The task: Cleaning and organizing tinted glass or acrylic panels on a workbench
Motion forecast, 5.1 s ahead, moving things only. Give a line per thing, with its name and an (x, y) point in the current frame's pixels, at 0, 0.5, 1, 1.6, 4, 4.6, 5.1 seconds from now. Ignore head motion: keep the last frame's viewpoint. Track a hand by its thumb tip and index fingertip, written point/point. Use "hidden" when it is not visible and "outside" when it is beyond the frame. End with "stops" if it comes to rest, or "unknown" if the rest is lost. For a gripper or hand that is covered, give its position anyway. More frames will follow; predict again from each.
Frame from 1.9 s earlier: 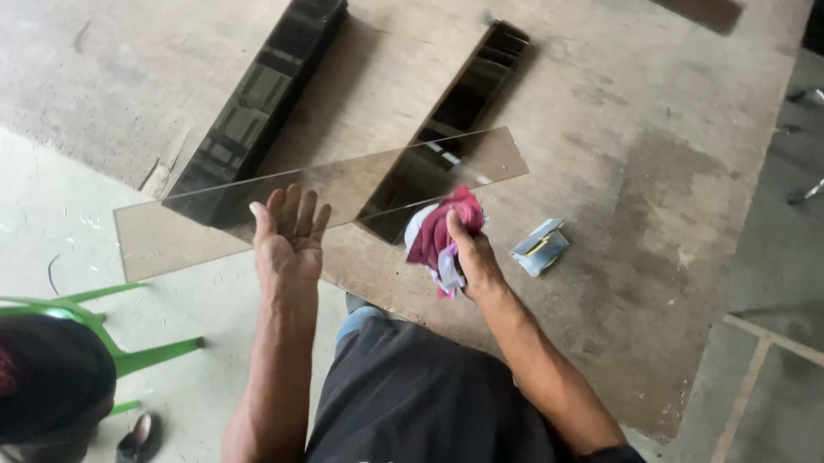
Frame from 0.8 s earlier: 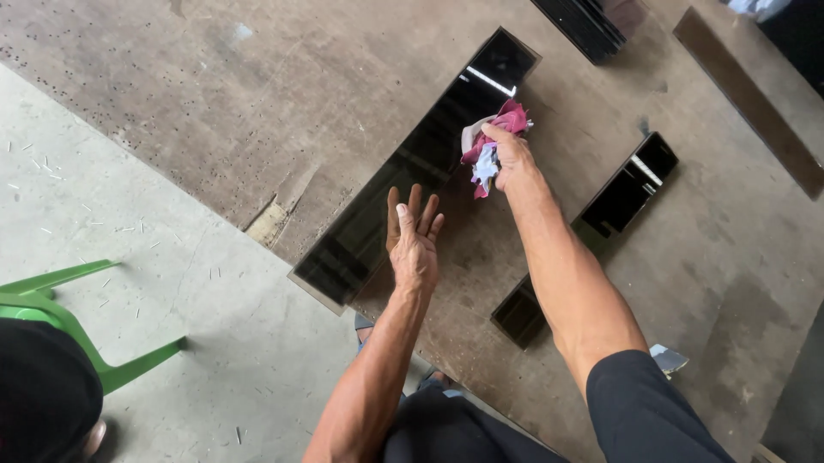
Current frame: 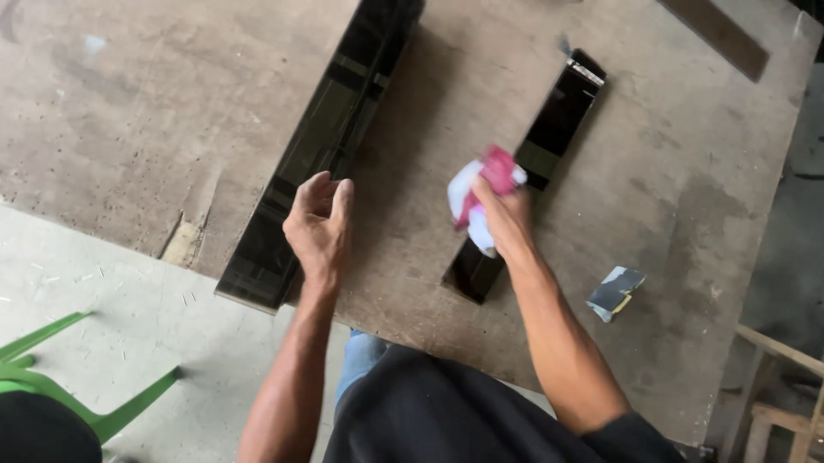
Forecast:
maroon and white cloth rag: (484, 193) (541, 318) (581, 310) (599, 316) stops
bundle of tinted glass strips: (528, 174) (528, 174) (539, 163) (563, 187) (531, 207) (535, 273) (550, 270)
left hand: (350, 183)/(328, 174) (503, 283)/(479, 227) (495, 281)/(470, 220) (544, 313)/(490, 256) (520, 359)/(548, 325) (560, 440)/(533, 406) (565, 439)/(540, 413)
right hand: (474, 186)/(476, 196) (543, 310)/(542, 318) (575, 309)/(609, 285) (568, 230)/(520, 233) unknown

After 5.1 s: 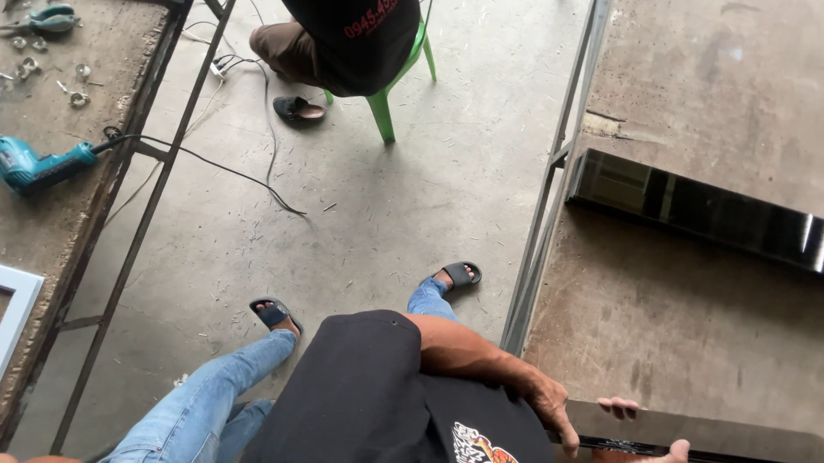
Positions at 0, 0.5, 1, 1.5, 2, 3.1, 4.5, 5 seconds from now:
bundle of tinted glass strips: (708, 435) (718, 450) (698, 453) outside (694, 420) stops
tinted glass strip: hidden hidden hidden hidden hidden hidden (700, 338) (651, 293)
left hand: (578, 456)/(551, 438) (578, 447)/(565, 417) outside/(569, 425) outside/(620, 407) (569, 389)/(606, 343) (557, 367)/(591, 322) (584, 314)/(563, 271) (547, 259)/(529, 258)
right hand: outside/(646, 433) (690, 440)/(655, 406) (689, 454)/(660, 417) outside/(716, 433) (668, 437)/(662, 438) (641, 419)/(675, 372) (691, 350)/(694, 345) (693, 340)/(681, 338)

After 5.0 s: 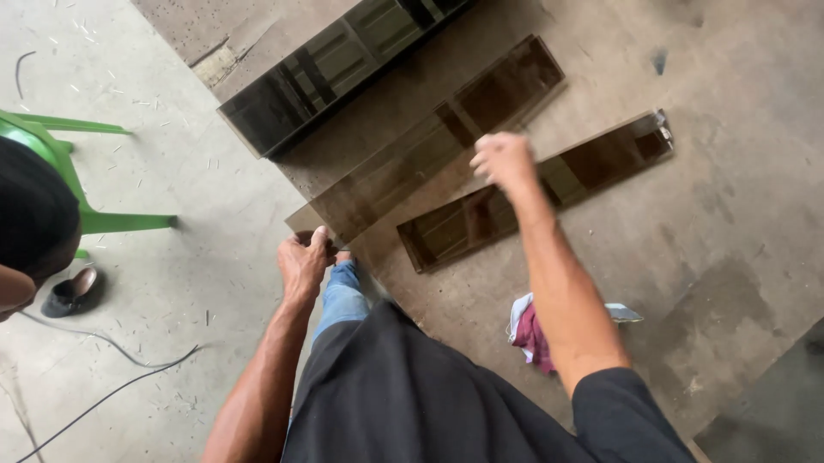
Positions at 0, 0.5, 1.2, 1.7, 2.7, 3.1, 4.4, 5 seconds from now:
tinted glass strip: hidden hidden hidden (541, 182) (432, 143) (430, 139) (425, 146) (400, 61)
left hand: (324, 228)/(319, 237) (328, 223)/(317, 226) (384, 245)/(349, 207) (432, 270)/(434, 224) (343, 255)/(329, 211) (337, 235)/(275, 205) (337, 257)/(301, 209) (311, 187)/(253, 126)
right hand: (483, 146)/(477, 151) (557, 83)/(560, 46) (583, 100)/(597, 70) (547, 203)/(572, 201) (457, 155)/(453, 165) (533, 95)/(534, 93) (544, 74)/(554, 46) outside

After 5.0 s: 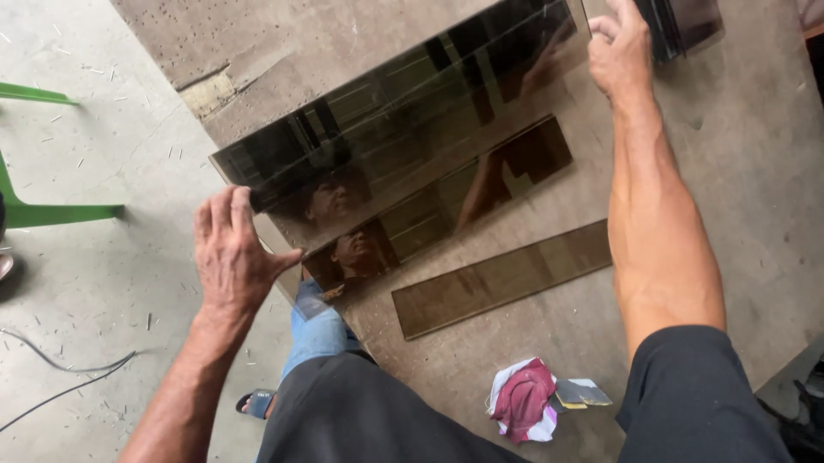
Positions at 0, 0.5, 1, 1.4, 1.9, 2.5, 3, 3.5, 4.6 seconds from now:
tinted glass strip: (431, 212) (431, 212) (431, 212) (431, 212) (431, 212) (431, 212) (435, 208) (433, 208) (536, 264)
tinted glass strip: (418, 135) (400, 112) (418, 99) (425, 78) (437, 101) (425, 209) (436, 206) (434, 206) (539, 267)
left hand: (302, 256)/(246, 193) (296, 207)/(203, 179) (297, 202)/(218, 174) (321, 189)/(289, 117) (315, 201)/(297, 138) (334, 290)/(268, 266) (293, 276)/(294, 270) (296, 282)/(293, 271) (412, 317)/(397, 311)
right hand: (605, 43)/(604, 2) (570, 27)/outside (562, 28)/(552, 0) (565, 26)/outside (607, 50)/(606, 41) (566, 163)/(572, 127) (548, 167)/(553, 133) (530, 191)/(562, 183) (545, 282)/(523, 301)

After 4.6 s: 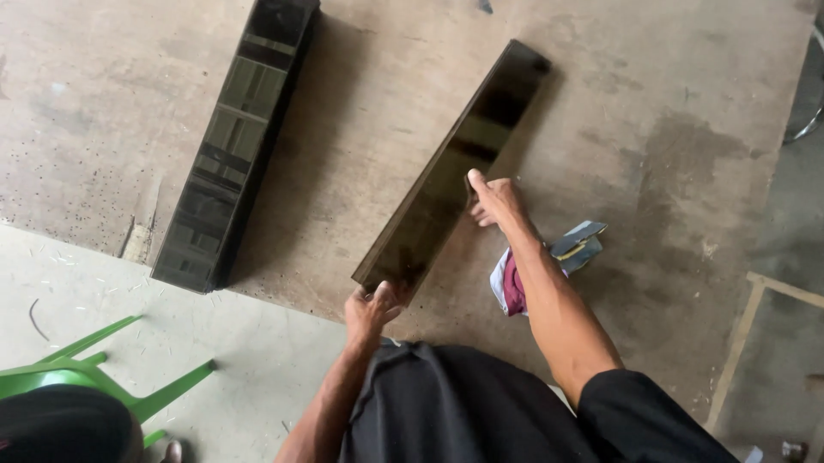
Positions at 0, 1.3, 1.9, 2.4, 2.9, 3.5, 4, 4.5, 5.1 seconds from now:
bundle of tinted glass strips: (453, 174) (473, 184) (483, 184) (481, 183) (482, 177) stops
left hand: (380, 280)/(372, 284) (426, 277)/(407, 278) (414, 290)/(398, 287) (403, 292)/(399, 289) (403, 288)/(398, 288) (400, 287)/(400, 285) stops
right hand: (467, 174)/(474, 203) (446, 284)/(449, 269) (522, 208)/(517, 198) (604, 55)/(574, 48) (584, 67)/(586, 60) (431, 313)/(428, 322) (437, 304)/(429, 306) stops

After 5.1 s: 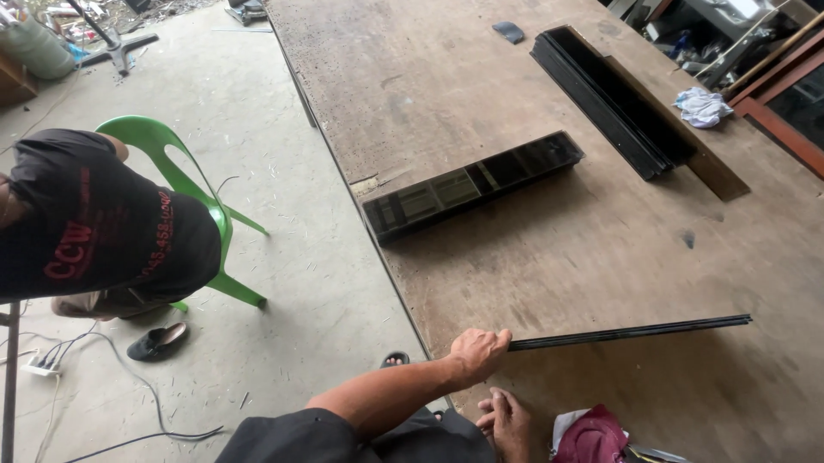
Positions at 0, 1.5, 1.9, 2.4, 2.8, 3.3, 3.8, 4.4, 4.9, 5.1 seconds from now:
bundle of tinted glass strips: (622, 333) (649, 455) outside outside outside outside outside outside outside outside
left hand: (494, 347)/(496, 347) outside outside outside outside outside outside outside outside outside
right hand: (498, 394)/(487, 393) outside outside outside outside outside outside outside outside outside

